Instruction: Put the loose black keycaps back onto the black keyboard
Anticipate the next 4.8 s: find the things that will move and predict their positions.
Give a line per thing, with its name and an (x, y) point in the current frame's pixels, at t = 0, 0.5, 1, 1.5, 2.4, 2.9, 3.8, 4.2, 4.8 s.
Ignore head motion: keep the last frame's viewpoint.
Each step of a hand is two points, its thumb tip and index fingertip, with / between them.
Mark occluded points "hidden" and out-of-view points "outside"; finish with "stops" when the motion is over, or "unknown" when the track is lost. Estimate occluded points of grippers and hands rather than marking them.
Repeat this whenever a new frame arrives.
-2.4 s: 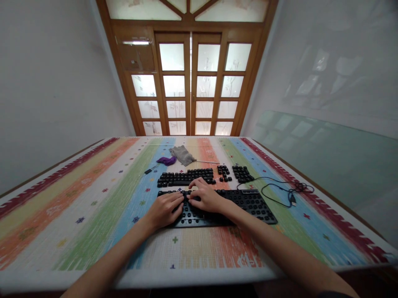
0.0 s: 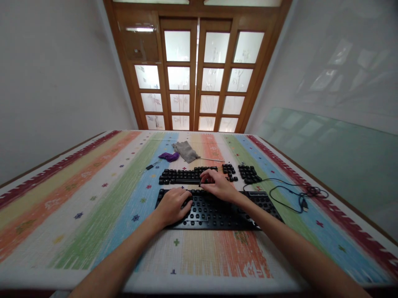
black keycap: (201, 183) (194, 194) (195, 195) (194, 194) (193, 192) hidden hidden hidden hidden
black keycap: (197, 169) (197, 169) (197, 169) (197, 169) (197, 169) (196, 168) (195, 170) (199, 195) (199, 197)
left hand: (191, 201)/(191, 200) (191, 201)/(193, 198) (191, 200)/(195, 196) (191, 200)/(194, 197) (194, 204)/(197, 202) (194, 209)/(201, 202) (193, 217)/(203, 213) (194, 215)/(203, 213) (195, 214)/(204, 212)
right hand: (202, 186)/(201, 179) (197, 199)/(195, 197) (198, 199)/(196, 198) (197, 199)/(195, 197) (200, 196)/(197, 196) (199, 170)/(197, 170) (196, 171)/(194, 171) (201, 197)/(200, 198) (201, 200)/(201, 203)

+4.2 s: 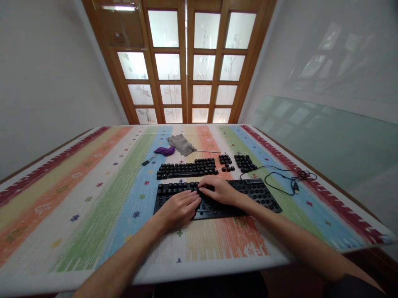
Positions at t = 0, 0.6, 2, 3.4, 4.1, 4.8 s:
left hand: (195, 206)/(203, 203) (196, 205)/(205, 202) (198, 202)/(203, 189) stops
right hand: (201, 189)/(199, 190) (201, 192)/(201, 194) (201, 194)/(203, 198) (196, 160)/(194, 160) stops

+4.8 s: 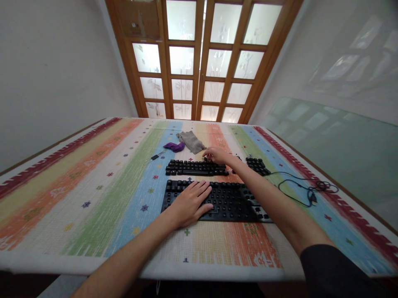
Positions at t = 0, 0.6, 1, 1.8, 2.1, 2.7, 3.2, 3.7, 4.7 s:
black keycap: (205, 157) (204, 156) (212, 166) (217, 183) stops
right hand: (209, 158)/(202, 158) (206, 158)/(202, 158) (213, 168)/(208, 167) (221, 192)/(214, 184) (221, 188)/(215, 185) (219, 195)/(219, 197) (223, 191)/(219, 190) (222, 190)/(217, 193) (220, 192)/(219, 196)

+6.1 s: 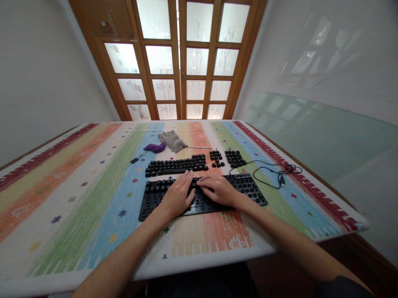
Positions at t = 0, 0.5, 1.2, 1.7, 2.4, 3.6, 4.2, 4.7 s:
black keycap: (194, 156) (194, 156) (194, 156) (194, 156) (192, 155) (201, 175) (201, 180) (202, 180)
left hand: (193, 190)/(196, 173) (189, 193)/(194, 171) (202, 199)/(203, 182) (203, 200)/(203, 184) (203, 200)/(201, 183) (202, 199)/(202, 183) (201, 199)/(200, 182) (201, 199)/(205, 181)
right hand: (202, 188)/(195, 187) (197, 198)/(185, 192) (207, 166)/(201, 167) (197, 155)/(194, 157) (194, 155)/(192, 155) (205, 177)/(204, 171) (205, 184)/(204, 183) (206, 184)/(203, 183)

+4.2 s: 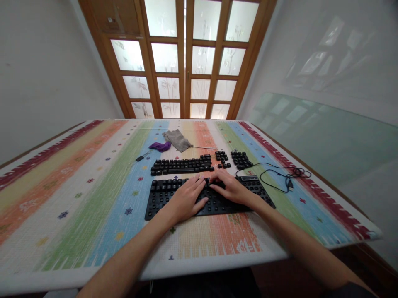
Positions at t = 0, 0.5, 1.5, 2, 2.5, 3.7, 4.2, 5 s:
black keycap: (202, 156) (202, 156) (202, 156) (203, 156) (201, 156) (212, 181) stops
left hand: (207, 200)/(206, 183) (207, 200)/(211, 182) (214, 205)/(212, 186) (215, 203)/(212, 186) (214, 202)/(211, 186) (214, 202)/(213, 185) stops
right hand: (212, 185)/(211, 183) (213, 185)/(209, 184) (211, 181)/(209, 182) (204, 156)/(203, 157) (202, 156)/(201, 157) (216, 183)/(215, 182) (218, 185)/(215, 184) (217, 186)/(213, 187)

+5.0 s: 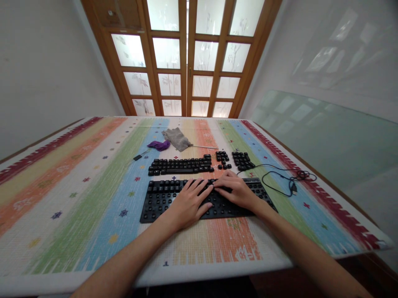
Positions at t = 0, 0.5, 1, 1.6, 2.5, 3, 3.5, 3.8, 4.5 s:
black keycap: (207, 156) (207, 156) (207, 156) (207, 156) (209, 158) (221, 184) stops
left hand: (212, 205)/(214, 188) (214, 208)/(214, 189) (219, 219)/(215, 189) stops
right hand: (216, 188)/(212, 189) (218, 187)/(214, 192) (217, 186)/(211, 184) (212, 156)/(208, 156) (210, 159)/(207, 159) (225, 187)/(220, 187) (223, 190)/(217, 191) (217, 194)/(217, 192) (224, 192)/(216, 183)

